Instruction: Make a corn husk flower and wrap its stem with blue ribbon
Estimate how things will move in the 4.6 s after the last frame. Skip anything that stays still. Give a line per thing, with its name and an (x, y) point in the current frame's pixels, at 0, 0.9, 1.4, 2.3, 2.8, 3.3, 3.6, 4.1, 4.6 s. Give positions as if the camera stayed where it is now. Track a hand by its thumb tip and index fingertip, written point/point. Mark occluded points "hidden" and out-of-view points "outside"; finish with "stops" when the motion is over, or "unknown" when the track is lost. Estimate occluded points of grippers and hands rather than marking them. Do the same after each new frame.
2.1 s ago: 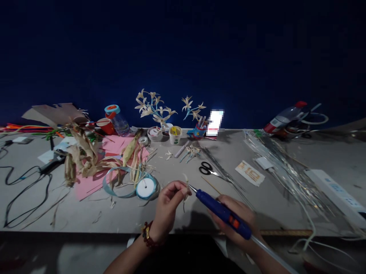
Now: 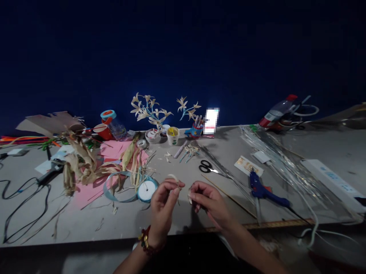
corn husk flower in progress: (179, 185) (187, 192) (187, 192) (187, 191) (187, 192) (187, 192) (188, 192) (189, 194) (188, 191)
corn husk petal: (190, 196) (193, 186) (192, 184) (193, 183) (195, 182) (194, 183) (194, 183) (195, 186) hidden
left hand: (177, 189)/(178, 192) (188, 193)/(186, 198) (188, 193)/(186, 198) (188, 194)/(186, 198) (188, 194)/(187, 198) (188, 194)/(187, 198) (188, 194)/(187, 198) (189, 195)/(188, 200) (186, 193)/(187, 195)
right hand: (188, 193)/(192, 196) (192, 186)/(194, 189) (191, 184)/(193, 188) (192, 185)/(194, 186) (192, 186)/(195, 186) (193, 185)/(195, 185) (192, 186)/(194, 185) (194, 187)/(195, 188) (193, 189)/(194, 190)

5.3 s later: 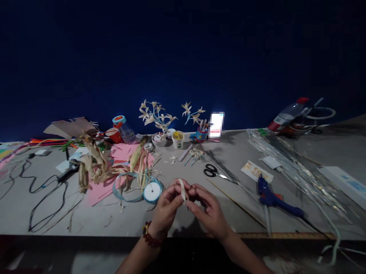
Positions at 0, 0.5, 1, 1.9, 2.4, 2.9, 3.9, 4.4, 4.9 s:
blue hot glue gun: (271, 199) (271, 199) (271, 199) (271, 199) (271, 199) (271, 199) (271, 196) (304, 190) (226, 213)
corn husk flower in progress: (184, 192) (180, 188) (171, 176) (181, 186) (180, 183) (182, 184) (184, 186) (188, 184) (190, 186)
left hand: (184, 195)/(186, 198) (184, 191)/(188, 187) (167, 179)/(169, 182) (181, 191)/(181, 194) (180, 188)/(181, 191) (182, 189)/(181, 191) (184, 191)/(183, 194) (188, 189)/(187, 192) (190, 192)/(189, 193)
right hand: (189, 201)/(188, 198) (188, 193)/(179, 187) (273, 184)/(280, 194) (184, 196)/(187, 202) (188, 197)/(188, 198) (237, 200)/(232, 187) (280, 203)/(273, 192) (287, 190)/(279, 191) (216, 215)/(215, 211)

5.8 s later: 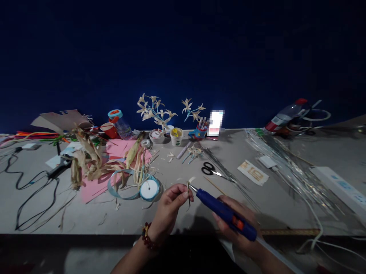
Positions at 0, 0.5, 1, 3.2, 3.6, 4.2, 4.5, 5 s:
blue hot glue gun: (225, 213) (226, 214) (224, 216) (270, 193) (265, 194) stops
corn husk flower in progress: (188, 186) (188, 186) (187, 187) (169, 176) (160, 177) (153, 181) (151, 178) (169, 178)
corn husk petal: hidden hidden hidden hidden (173, 156) (169, 158) (166, 158) (160, 176)
left hand: (189, 193)/(188, 194) (189, 192)/(188, 194) (188, 192)/(188, 194) (169, 182)/(169, 187) (162, 184)/(163, 189) (154, 188)/(154, 193) (151, 186)/(152, 190) (169, 185)/(170, 187)
right hand: (215, 215)/(218, 216) (217, 216)/(219, 216) (217, 219)/(220, 220) (268, 198)/(268, 191) (259, 187)/(256, 182) (174, 159)/(174, 159) (170, 158)/(171, 160) (180, 177)/(180, 180)

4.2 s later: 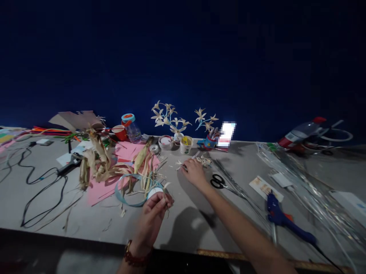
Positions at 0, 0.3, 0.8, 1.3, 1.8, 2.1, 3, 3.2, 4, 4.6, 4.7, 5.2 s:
corn husk flower in progress: (165, 190) (163, 187) (182, 190) (195, 198) (195, 199) (194, 198) (198, 200) (199, 201) (201, 202) (203, 207) stops
corn husk petal: (180, 167) (177, 167) (189, 192) (210, 203) (206, 203) (202, 200) (211, 208) (213, 208) (218, 212) (225, 219) stops
left hand: (166, 199)/(166, 204) (163, 196)/(163, 200) (182, 197)/(182, 199) (196, 205)/(195, 207) (195, 205)/(194, 207) (195, 205)/(194, 208) (199, 208)/(196, 211) (199, 209)/(196, 211) (202, 212)/(199, 215) (197, 211)/(200, 214) (197, 212)/(200, 214) (200, 211)/(203, 216)
right hand: (182, 168)/(183, 168) (179, 167)/(180, 169) (196, 190)/(196, 193) (207, 197)/(205, 200) (204, 196)/(203, 200) (202, 197)/(200, 195) (202, 202)/(208, 208) (204, 202)/(208, 208) (208, 203)/(210, 209) (212, 212)/(211, 216) (211, 212)/(210, 216) (211, 210)/(211, 210)

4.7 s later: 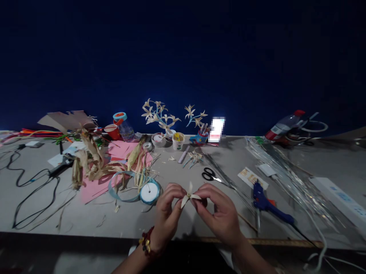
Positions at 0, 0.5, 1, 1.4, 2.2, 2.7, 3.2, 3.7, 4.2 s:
corn husk flower in progress: (189, 196) (189, 195) (189, 194) (190, 195) (190, 195) (190, 197) (183, 188) (185, 189) (180, 186)
left hand: (184, 200)/(186, 201) (186, 199)/(189, 203) (186, 200)/(187, 206) (187, 201)/(187, 206) (187, 202)/(187, 205) (187, 202)/(190, 206) (182, 193)/(180, 195) (186, 197)/(184, 199) (183, 193)/(180, 194)
right hand: (195, 199)/(193, 202) (195, 197)/(194, 196) (197, 195)/(192, 198) (198, 196)/(192, 198) (195, 196)/(197, 201) (196, 198)/(199, 201) (188, 202)/(188, 198) (187, 201)/(189, 205) (254, 201)/(252, 195)

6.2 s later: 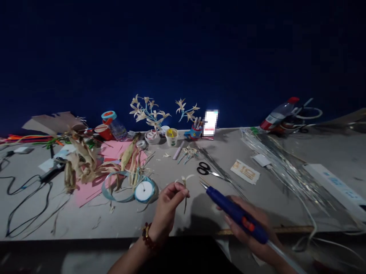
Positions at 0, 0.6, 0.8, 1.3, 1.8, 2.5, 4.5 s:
blue hot glue gun: (234, 213) (218, 215) (217, 214) (217, 214) (217, 215) (218, 217) (257, 193)
corn husk flower in progress: (185, 182) (183, 185) (182, 185) (182, 185) (183, 185) (183, 185) (155, 175)
left hand: (187, 189)/(184, 192) (185, 192)/(182, 195) (185, 193)/(182, 195) (185, 193)/(181, 196) (185, 193)/(182, 195) (185, 192)/(182, 195) (157, 182)/(155, 186)
right hand: (229, 219)/(225, 202) (213, 218)/(210, 207) (212, 217)/(211, 207) (212, 217)/(212, 209) (212, 217)/(212, 210) (212, 219)/(213, 212) (253, 183)/(249, 179)

